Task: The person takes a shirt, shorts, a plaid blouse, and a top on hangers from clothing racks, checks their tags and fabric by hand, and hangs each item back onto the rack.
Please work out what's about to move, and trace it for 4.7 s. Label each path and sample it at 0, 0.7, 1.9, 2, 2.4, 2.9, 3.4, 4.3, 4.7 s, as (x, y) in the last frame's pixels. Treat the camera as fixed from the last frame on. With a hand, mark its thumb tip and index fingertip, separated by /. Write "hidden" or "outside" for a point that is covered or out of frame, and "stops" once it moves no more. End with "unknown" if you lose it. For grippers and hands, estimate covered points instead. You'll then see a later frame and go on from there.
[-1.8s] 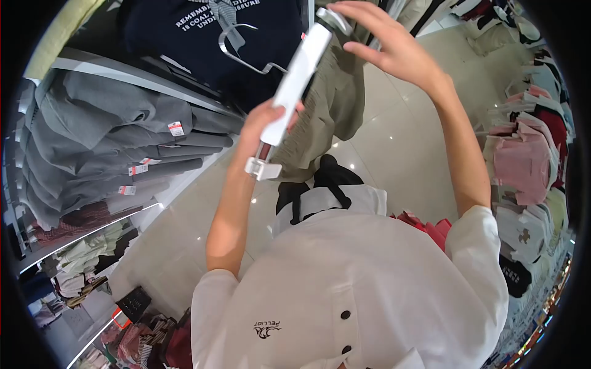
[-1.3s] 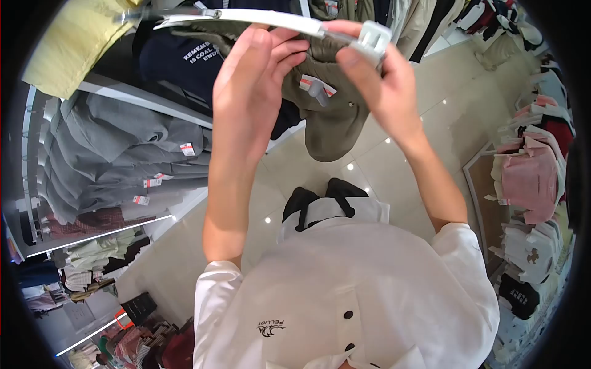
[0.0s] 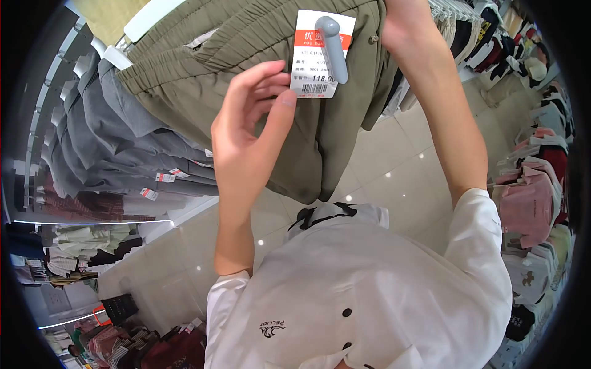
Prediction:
olive green pants on a white clip hanger: (277, 88) (259, 81) (286, 89) (301, 87) (403, 85) (453, 64) (421, 19) (349, 70) (309, 86)
left hand: (290, 94)/(279, 65) (324, 79)/(298, 64) (278, 98)/(279, 89) (269, 65)/(289, 73) (404, 42)/(413, 63) (424, 44)/(418, 43) outside (292, 189)/(293, 184) (289, 233)/(291, 229)
right hand: outside outside (392, 12)/(359, 12) (420, 49)/(391, 43) (473, 114)/(458, 98) (443, 72)/(437, 66) (404, 14)/(399, 11) (368, 16)/(367, 16) (354, 74)/(363, 70)

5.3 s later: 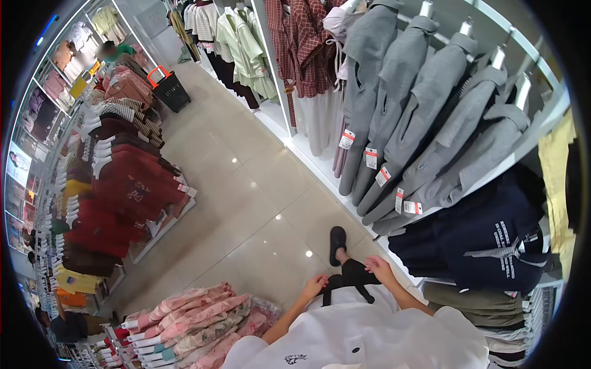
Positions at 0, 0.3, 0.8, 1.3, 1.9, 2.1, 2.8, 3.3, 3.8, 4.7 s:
left hand: (324, 278)/(328, 277) (312, 230)/(316, 230) (275, 207)/(277, 209) (229, 205)/(232, 209) (228, 193)/(231, 198) (237, 188)/(237, 192) (248, 106)/(252, 110) (256, 12)/(260, 8) outside (253, 121)/(252, 125)
right hand: (369, 263)/(367, 258) (364, 228)/(361, 226) (328, 176)/(327, 175) (300, 172)/(300, 170) (297, 97)/(298, 97) (282, 35)/(284, 33) (298, 1)/outside (297, 1)/outside (294, 1)/outside (289, 132)/(294, 132)

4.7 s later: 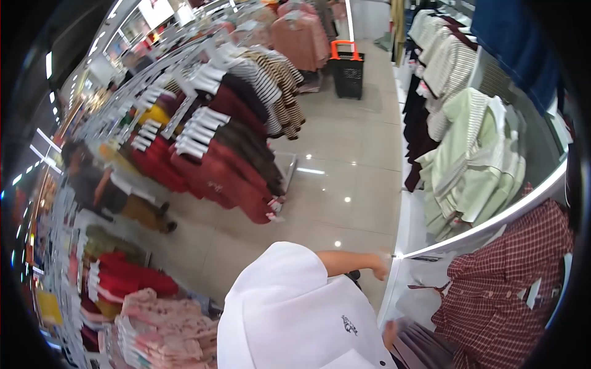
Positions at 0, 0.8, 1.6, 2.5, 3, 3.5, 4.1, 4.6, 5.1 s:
red plaid blouse with white skirt on a hanger: (499, 291) (499, 291) (494, 308) (482, 298) (454, 286) (451, 276) (430, 281) (437, 274) (440, 267)
left hand: (381, 280)/(378, 276) (350, 298)/(350, 297) (422, 268)/(424, 268) (469, 251)/(475, 244) (422, 221)/(432, 216) (409, 217)/(418, 208) (475, 211)/(494, 190) (496, 206)/(507, 187) (516, 189)/(532, 174)

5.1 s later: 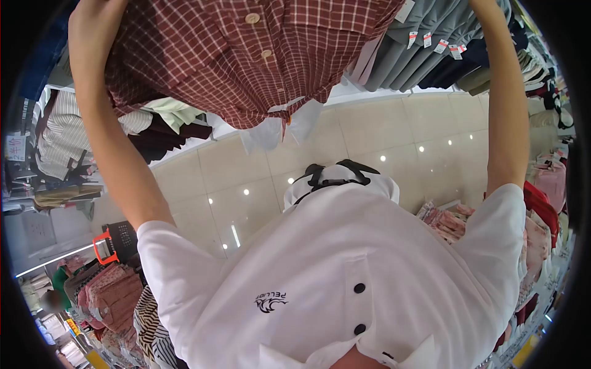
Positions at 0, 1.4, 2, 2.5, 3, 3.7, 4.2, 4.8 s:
red plaid blouse with white skirt on a hanger: (259, 51) (297, 70) (267, 118) (302, 88) (304, 33) (299, 41) (281, 18) (277, 2)
left hand: outside (174, 75)/(155, 62) (160, 114)/(144, 103) (180, 87)/(165, 72) (212, 3)/outside outside unknown

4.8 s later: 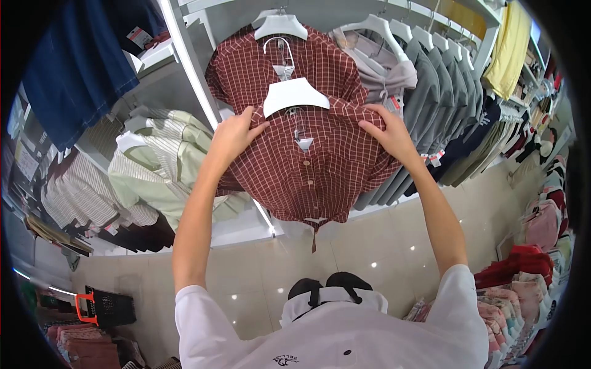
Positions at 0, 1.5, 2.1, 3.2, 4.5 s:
red plaid blouse with white skirt on a hanger: (307, 161) (318, 97) (288, 134) (294, 127) (299, 130)
left hand: (266, 123)/(249, 115) (285, 108)/(285, 101) (309, 175)/(311, 178) (300, 178)/(302, 178) (326, 185)/(306, 160)
right hand: (362, 123)/(366, 106) (351, 56)/(355, 47) (377, 108)/(379, 97) (335, 157)/(345, 146) (323, 172)/(322, 166)

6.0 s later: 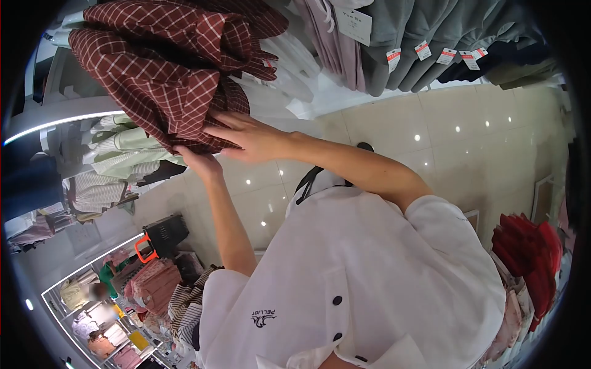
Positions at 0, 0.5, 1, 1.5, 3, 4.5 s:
red plaid blouse with white skirt on a hanger: (166, 83) (176, 84) (173, 85) (177, 97) (184, 56) (152, 57)
lilac top and skirt on a hanger: (334, 32) (334, 32) (334, 32) (334, 32) (334, 32) outside
left hand: (174, 147)/(180, 128) (177, 145)/(183, 131) (171, 142)/(181, 129) (166, 142)/(182, 130) (234, 107)/(231, 102) (312, 129)/(314, 119)
right hand: (226, 153)/(205, 128) (274, 86)/(261, 71) (282, 47)/(269, 37) (272, 69)/(269, 59) (333, 81)/(325, 78) unknown

